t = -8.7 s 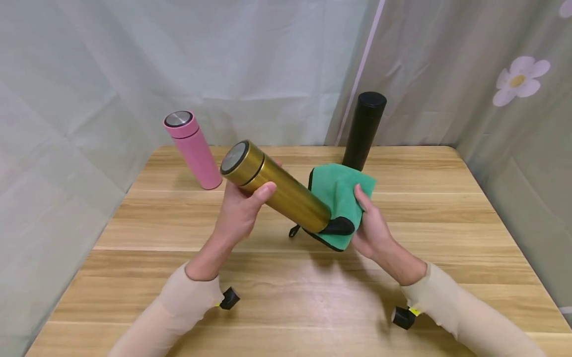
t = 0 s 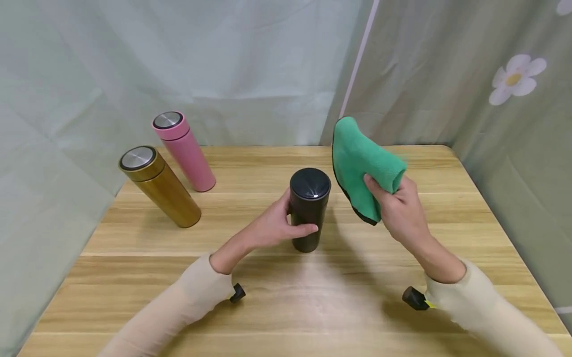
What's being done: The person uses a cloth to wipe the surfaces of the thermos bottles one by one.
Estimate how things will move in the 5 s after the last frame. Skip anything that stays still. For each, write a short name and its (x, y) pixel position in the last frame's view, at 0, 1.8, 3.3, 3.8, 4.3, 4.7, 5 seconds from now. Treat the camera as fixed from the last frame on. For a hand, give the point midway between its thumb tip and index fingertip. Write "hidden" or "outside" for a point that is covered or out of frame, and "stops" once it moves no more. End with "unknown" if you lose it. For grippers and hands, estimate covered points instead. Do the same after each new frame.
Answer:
green cloth with black trim: (363, 171) (299, 188) (333, 200) (320, 209) (302, 192) (307, 185) (323, 167)
left hand: (306, 206) (306, 219) (305, 205) unknown
right hand: (354, 167) (280, 208) (334, 209) (310, 228) (288, 205) (284, 175) (307, 158)

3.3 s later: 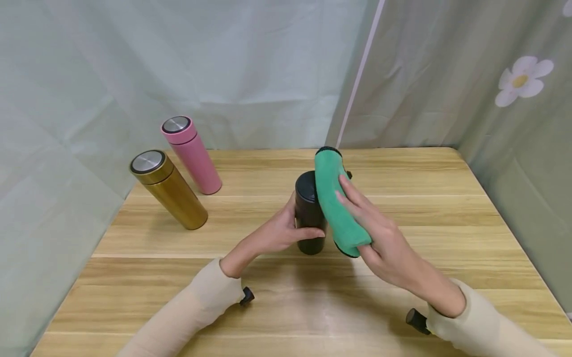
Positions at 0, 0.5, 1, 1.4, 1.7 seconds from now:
green cloth with black trim: (338, 202) (326, 211) (307, 195) (313, 187) (328, 169)
right hand: (339, 211) (315, 229) (293, 207) (290, 178) (312, 161)

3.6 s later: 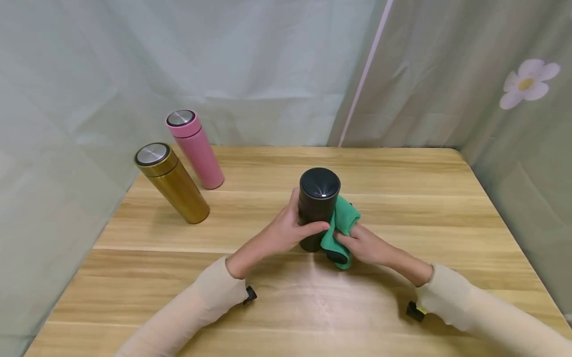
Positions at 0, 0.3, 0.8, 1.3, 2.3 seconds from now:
green cloth with black trim: (341, 229) (347, 225) (350, 218) (332, 223) (331, 249)
left hand: (313, 203) (313, 204) (310, 196) (303, 196) (303, 195)
right hand: (319, 230) (328, 217) (334, 213) (325, 237) (314, 259)

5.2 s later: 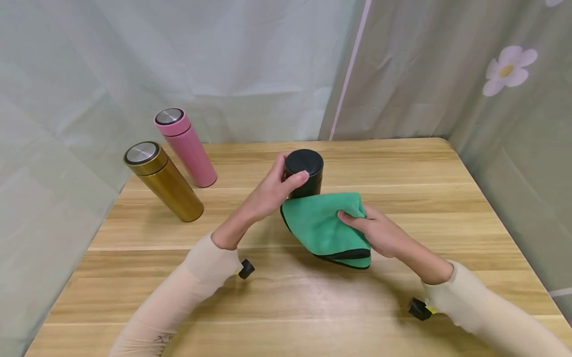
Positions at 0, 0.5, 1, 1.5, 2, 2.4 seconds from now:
green cloth with black trim: (329, 227) (365, 210) (333, 208) (296, 220) (301, 239) (302, 240)
left hand: (295, 165) (298, 162) (289, 156) (285, 156) (289, 156) (290, 158)
right hand: (324, 213) (363, 186) (331, 202) (287, 216) (290, 238) (296, 243)

